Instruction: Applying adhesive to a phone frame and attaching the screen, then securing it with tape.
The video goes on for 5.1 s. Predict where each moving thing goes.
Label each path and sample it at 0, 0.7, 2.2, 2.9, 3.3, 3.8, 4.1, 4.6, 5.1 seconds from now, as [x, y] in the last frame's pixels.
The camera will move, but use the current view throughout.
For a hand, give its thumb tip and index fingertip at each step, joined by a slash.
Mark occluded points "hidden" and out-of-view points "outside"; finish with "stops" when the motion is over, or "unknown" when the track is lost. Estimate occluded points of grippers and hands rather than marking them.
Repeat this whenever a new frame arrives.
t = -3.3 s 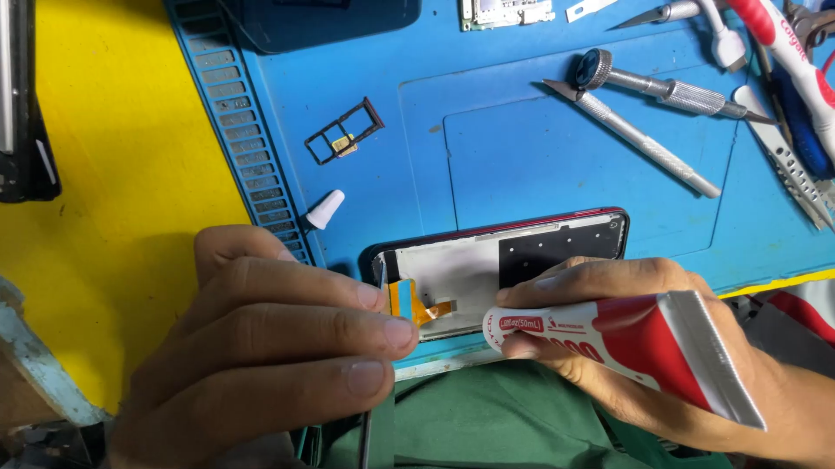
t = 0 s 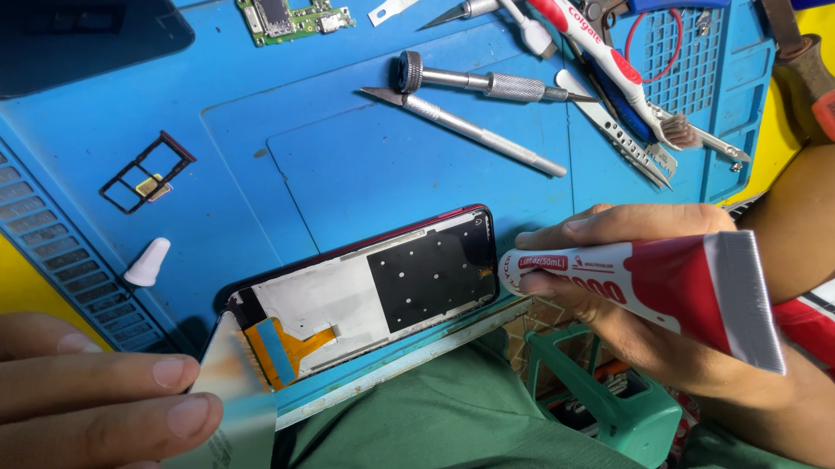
red and white glue tube: [639, 284] [707, 201] [557, 300] [609, 290] [635, 281] [641, 298] [639, 307] [616, 332] [705, 138]
black phone screen with flex cable: [228, 410] [228, 451] outside [218, 439] [228, 424] [237, 417] [242, 415] [241, 427] [459, 321]
left hand: [127, 451]/[180, 395] outside/[188, 436] outside/[163, 457] outside/[181, 433] outside/[173, 431] outside/[175, 445] [145, 468]/[179, 442] outside/[215, 418] [425, 401]/[422, 267]
right hand: [537, 298]/[575, 231] [634, 215]/[661, 164] [479, 290]/[488, 242] [529, 283]/[544, 234] [543, 260]/[567, 221] [558, 276]/[579, 236] [558, 291]/[583, 251] [548, 319]/[568, 283] [692, 135]/[626, 124]

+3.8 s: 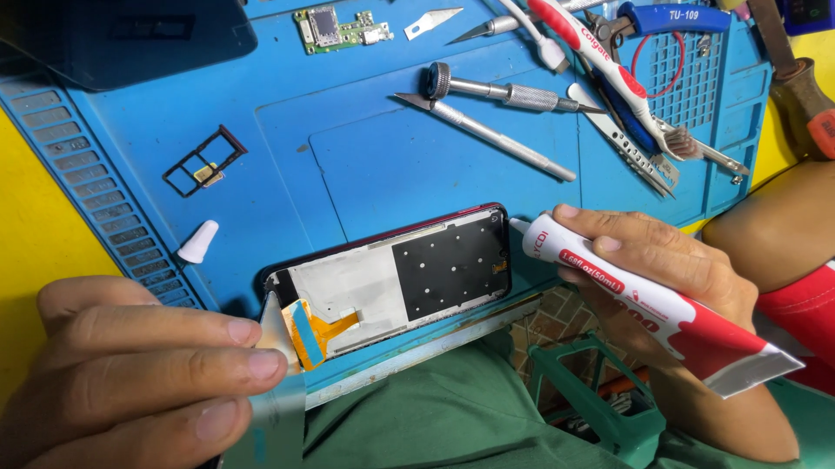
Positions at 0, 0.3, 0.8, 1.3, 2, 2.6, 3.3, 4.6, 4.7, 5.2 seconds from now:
red and white glue tube: [652, 302] [651, 311] [629, 335] [674, 147] [691, 134] [223, 360] [124, 422] outside [336, 467] [366, 438]
white glue cap: [198, 242] [198, 242] [198, 242] hidden hidden hidden [188, 282] outside outside outside
black phone screen with flex cable: [274, 397] [279, 396] [282, 402] [476, 307] [437, 251] [406, 365] stops
left hand: [189, 435]/[226, 415] [199, 435]/[231, 413] [210, 455]/[267, 389] [449, 390]/[457, 260] [455, 326]/[422, 183] unknown
right hand: [572, 281]/[594, 242] [572, 295]/[598, 257] [562, 322]/[583, 286] [703, 151]/[641, 140] [727, 141]/[697, 106] unknown

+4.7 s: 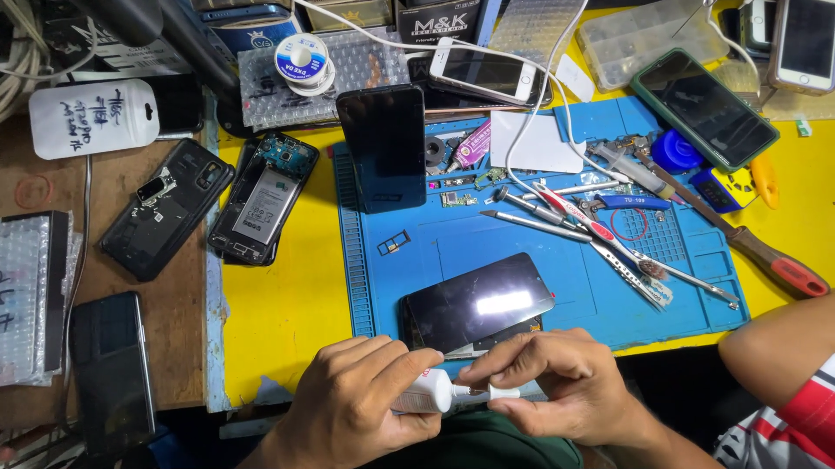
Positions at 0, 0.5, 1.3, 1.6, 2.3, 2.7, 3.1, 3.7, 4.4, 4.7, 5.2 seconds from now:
red and white glue tube: [424, 391] [441, 397] [587, 222] [582, 128] stops
white glue cap: [505, 391] [485, 394] [602, 204] [632, 155] stops
red-edged phone frame: [485, 344] [485, 344] [485, 344] [485, 344] [472, 350] [434, 334] [512, 330] [528, 340] [502, 344] stops
black phone screen with flex cable: [478, 304] [478, 304] [478, 304] [478, 304] [452, 308] [475, 309] [519, 319] [550, 323] [541, 326] stops
left hand: [435, 384]/[434, 358] [457, 407]/[449, 361] [551, 271]/[568, 213] [406, 292]/[365, 319] [417, 378]/[398, 291] [416, 366]/[401, 288] [491, 374]/[477, 265] [548, 390]/[548, 258] [529, 390]/[529, 273] [526, 385]/[524, 274] [525, 387]/[522, 275]
right hand: [489, 407]/[501, 391] [483, 403]/[491, 396] [641, 235]/[623, 262] [651, 189]/[674, 176] [484, 343]/[447, 287] [506, 348]/[469, 296] [559, 360]/[545, 299] [572, 369]/[573, 309] [549, 370]/[546, 311] stops

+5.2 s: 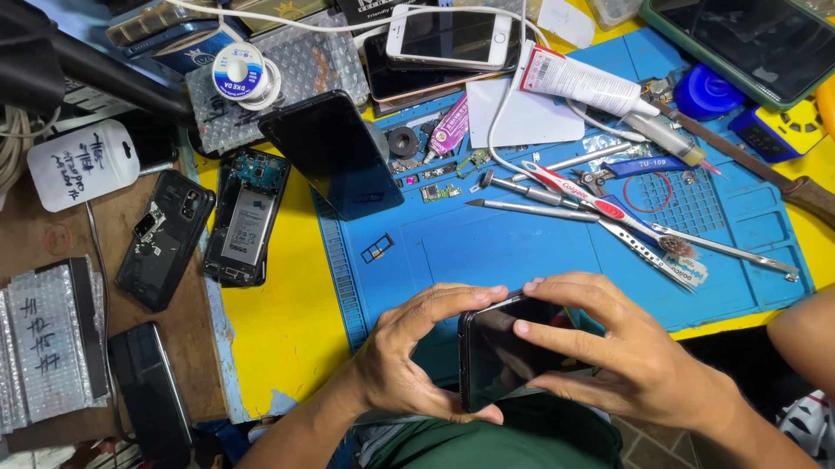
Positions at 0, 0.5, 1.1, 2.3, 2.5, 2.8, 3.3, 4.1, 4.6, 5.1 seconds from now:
red-edged phone frame: [496, 352] [496, 352] [497, 353] [481, 328] [480, 327] [481, 328] [484, 334] [483, 334] [476, 339] [454, 342]
black phone screen with flex cable: [511, 352] [510, 353] [508, 353] [469, 329] [467, 328] [469, 328] [476, 330] [476, 332] [474, 343] [457, 343]
left hand: [496, 425]/[486, 298] [494, 425]/[484, 302] [487, 426]/[478, 304] [448, 363]/[456, 321] [447, 361]/[455, 321] [448, 363]/[455, 321] [449, 367]/[455, 326] [448, 368]/[454, 329] [433, 367]/[439, 335] [393, 364]/[397, 332]
right hand: [537, 389]/[520, 328] [534, 390]/[517, 329] [531, 381]/[511, 333] [517, 382]/[475, 340] [514, 376]/[473, 338] [514, 384]/[474, 342] [518, 385]/[472, 345] [518, 380]/[471, 346] [522, 372]/[533, 303] [543, 360]/[514, 315]

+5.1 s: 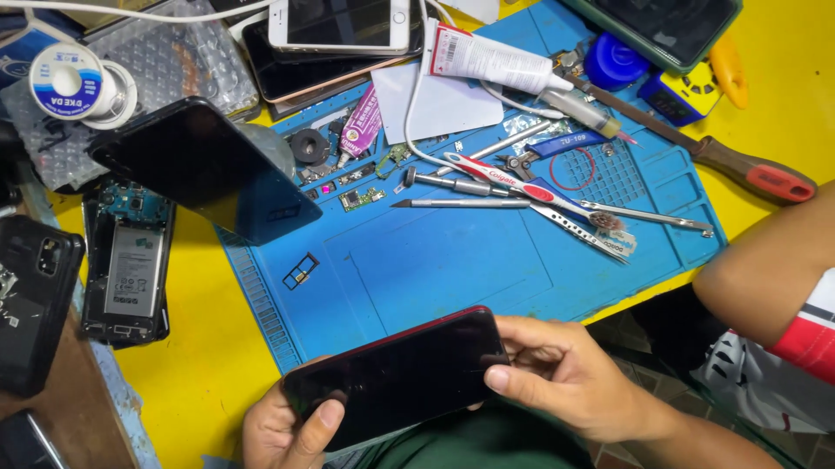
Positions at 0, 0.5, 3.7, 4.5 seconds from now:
red-edged phone frame: [395, 371] [393, 377] outside outside
black phone screen with flex cable: [395, 378] [393, 382] outside outside
gray tape dispenser: hidden hidden outside [452, 463]
left hand: [335, 403]/[336, 364] [337, 409]/[336, 367] outside outside
right hand: [490, 379]/[454, 330] [490, 376]/[451, 330] outside outside

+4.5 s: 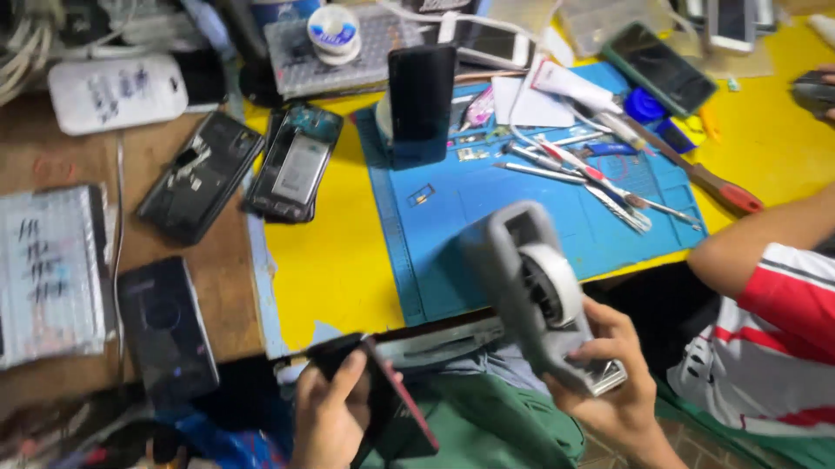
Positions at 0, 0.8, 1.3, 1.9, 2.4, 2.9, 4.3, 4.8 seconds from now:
red-edged phone frame: [385, 397] [298, 414] [279, 412] [328, 449] [482, 386] [492, 374] [500, 383] [513, 381]
black phone screen with flex cable: [378, 401] [293, 420] [274, 418] [321, 454] [475, 388] [488, 374] [498, 383] [510, 380]
gray tape dispenser: [541, 297] hidden hidden [491, 224] [519, 232] stops
strip of clear tape: hidden hidden hidden hidden hidden hidden [584, 330] [551, 357]
left hand: [358, 357]/[365, 347] [301, 425]/[312, 415] [266, 424]/[291, 417] [342, 457]/[335, 445] [464, 346]/[469, 349] [488, 331]/[480, 324] [518, 351]/[505, 345] [533, 355]/[518, 351]

